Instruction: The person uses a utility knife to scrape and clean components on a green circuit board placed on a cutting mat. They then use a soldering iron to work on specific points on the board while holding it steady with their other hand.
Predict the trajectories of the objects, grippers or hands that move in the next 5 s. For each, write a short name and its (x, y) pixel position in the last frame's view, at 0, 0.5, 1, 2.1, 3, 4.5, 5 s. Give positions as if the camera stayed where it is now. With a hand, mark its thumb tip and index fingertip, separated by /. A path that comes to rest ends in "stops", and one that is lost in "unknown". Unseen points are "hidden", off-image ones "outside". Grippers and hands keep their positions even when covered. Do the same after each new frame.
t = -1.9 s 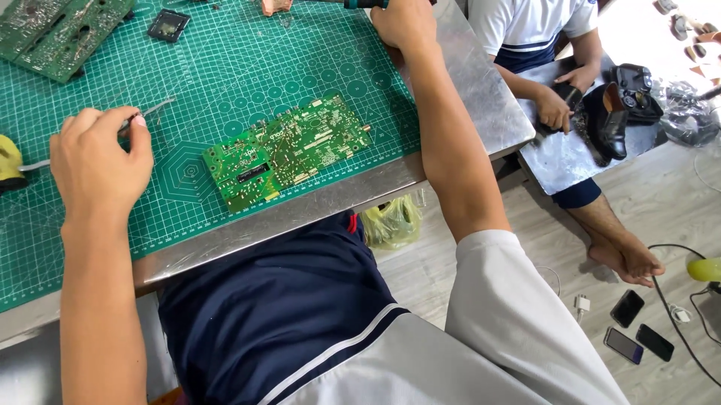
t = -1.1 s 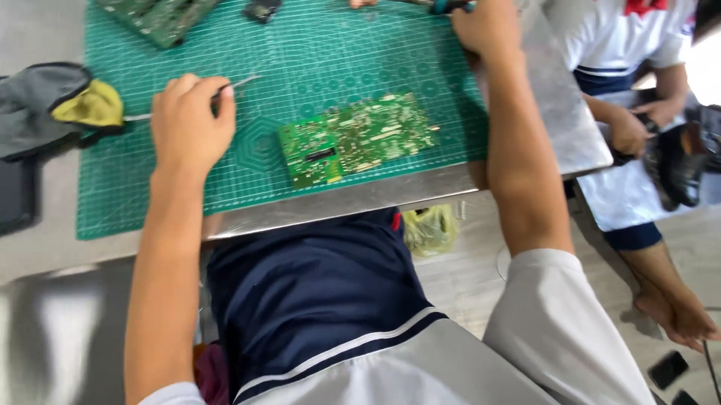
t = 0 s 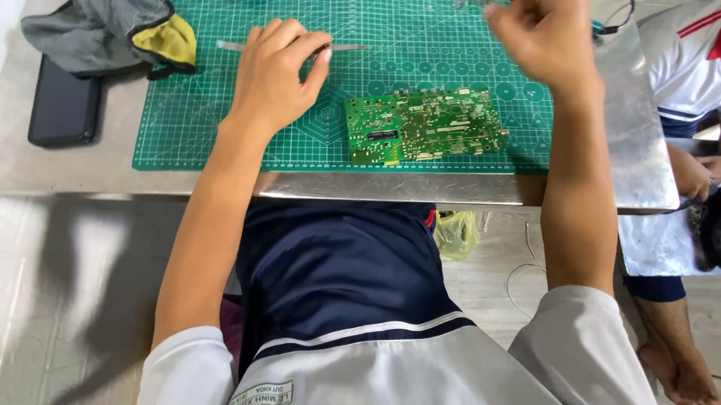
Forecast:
metal utility knife: (306, 49) (316, 63) (291, 65) stops
left hand: (326, 51)/(328, 41) (317, 64)/(318, 63) (361, 144)/(362, 123) (371, 169)/(369, 141) (370, 170)/(365, 147) (372, 160)/(367, 137) (371, 160)/(364, 131)
right hand: (496, 8)/(513, 28) (377, 139)/(370, 130) (389, 152)/(396, 152) (384, 150)/(389, 150) (389, 146)/(392, 145) (387, 148)/(391, 145) (384, 153)/(386, 151)

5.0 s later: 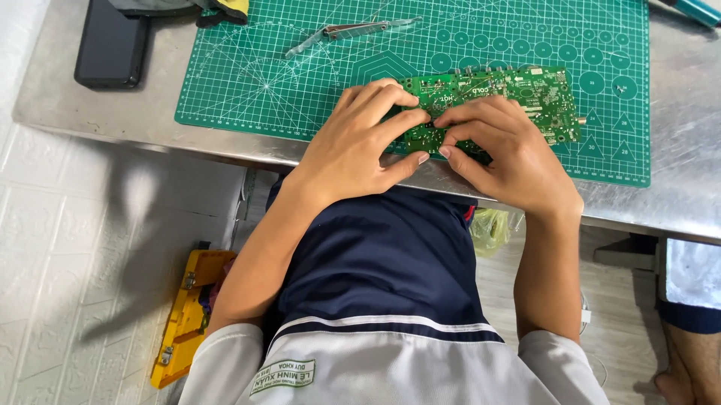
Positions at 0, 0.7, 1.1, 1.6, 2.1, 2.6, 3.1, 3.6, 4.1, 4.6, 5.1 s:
left hand: (426, 154)/(423, 120) (422, 153)/(426, 124) (424, 155)/(423, 127) (421, 156)/(417, 131) (421, 155)/(416, 132) (420, 155)/(416, 132) (422, 155)/(421, 128) (422, 155)/(418, 131) stops
right hand: (444, 148)/(446, 146) (443, 147)/(443, 145) (438, 147)/(436, 143) (438, 146)/(438, 144) (451, 132)/(453, 131) (449, 139)/(453, 138) (446, 147)/(450, 148) (438, 150)/(437, 147) (452, 137)/(455, 138) (449, 110)/(456, 111) (423, 111)/(436, 104)

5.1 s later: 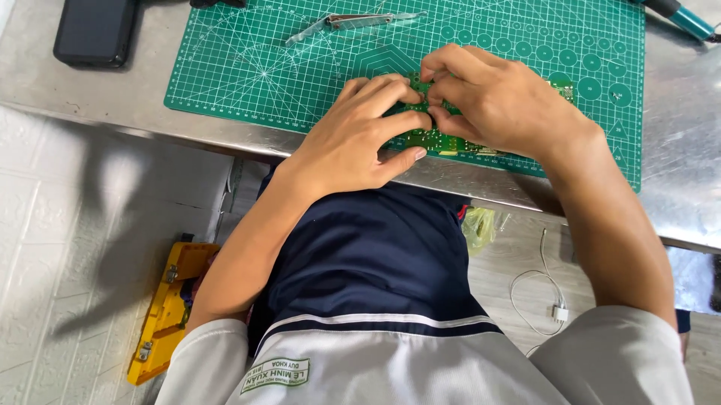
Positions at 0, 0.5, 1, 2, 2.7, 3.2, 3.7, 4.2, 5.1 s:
metal utility knife: (353, 20) (353, 20) (353, 20) outside (564, 120) (562, 136) (551, 142) (546, 145) (542, 145)
right hand: (431, 105)/(445, 99) (432, 106)/(438, 98) (456, 101)/(453, 87) (414, 6)/(435, 17) (515, 105)/(518, 115) (478, 125)/(470, 125) (474, 144)/(465, 134) (473, 131)/(458, 133) (470, 137)/(453, 134)

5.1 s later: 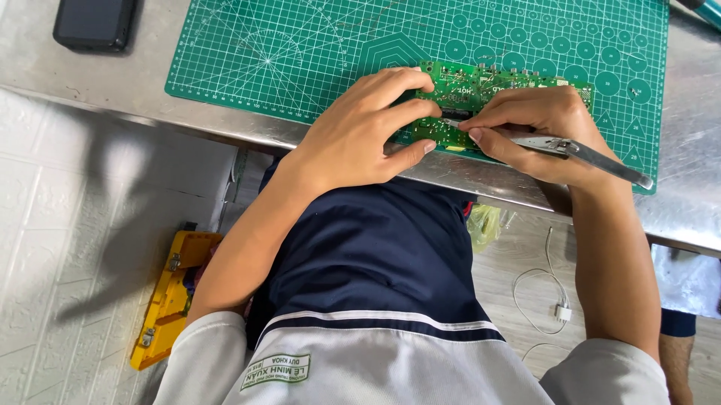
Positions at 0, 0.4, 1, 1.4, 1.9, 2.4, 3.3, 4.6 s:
metal utility knife: (550, 144) (553, 143) (557, 139) (562, 128) (562, 128) (560, 128) (552, 144) (547, 154)
left hand: (432, 142)/(434, 114) (436, 105)/(441, 98) (431, 120)/(430, 130) (436, 128)/(434, 133) (435, 129)/(436, 137) (436, 136)/(439, 141) (435, 134)/(435, 140) (417, 130)/(416, 133)
right hand: (475, 134)/(458, 130) (475, 133)/(460, 130) (475, 133)/(463, 130) (483, 128)/(471, 132) (485, 128)/(468, 134) (481, 125)/(467, 136) stops

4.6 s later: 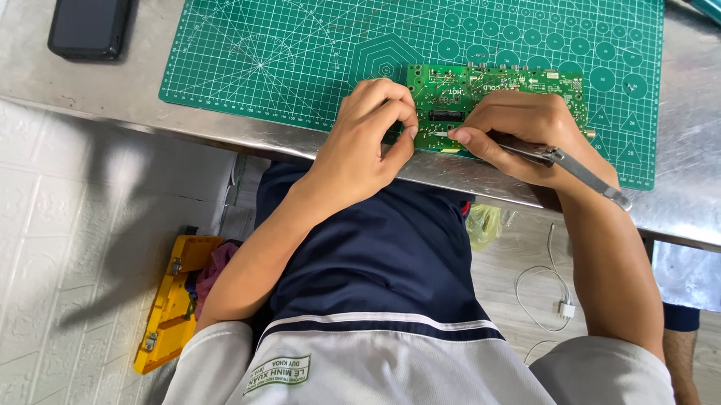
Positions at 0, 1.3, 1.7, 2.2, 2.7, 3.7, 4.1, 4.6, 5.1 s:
left hand: (410, 131)/(409, 134) (411, 137)/(409, 138) (411, 137)/(408, 138) (410, 134)/(407, 135) (409, 140)/(405, 141) (422, 147)/(419, 152) (431, 145)/(425, 150) (437, 134)/(432, 143) (435, 132)/(427, 139)
right hand: (459, 135)/(463, 140) (452, 147)/(449, 142) (452, 145)/(447, 142) (455, 138)/(455, 138) (453, 143)/(450, 141) (455, 145)/(458, 149) (460, 138)/(470, 148) (464, 131)/(481, 148) (463, 135)/(476, 149)

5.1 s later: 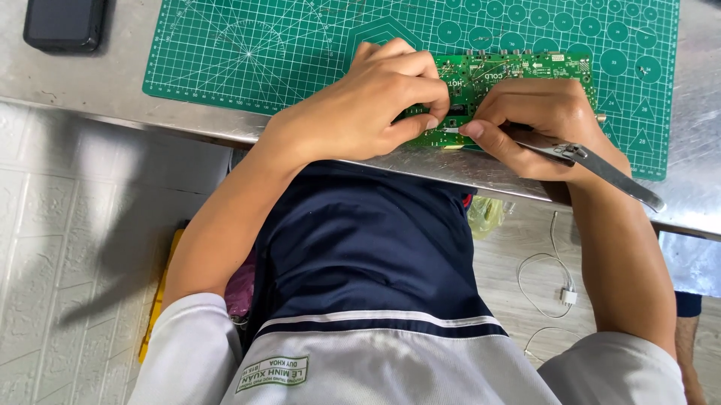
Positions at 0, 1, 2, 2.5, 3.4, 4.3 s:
left hand: (435, 123)/(427, 130) (438, 123)/(429, 127) (433, 111)/(425, 123) (433, 120)/(426, 123) (410, 103)/(414, 115) (405, 103)/(405, 123)
right hand: (465, 126)/(479, 141) (463, 128)/(479, 144) (462, 126)/(472, 135) (461, 127)/(470, 135) (460, 125)/(464, 130) (463, 118)/(469, 125)

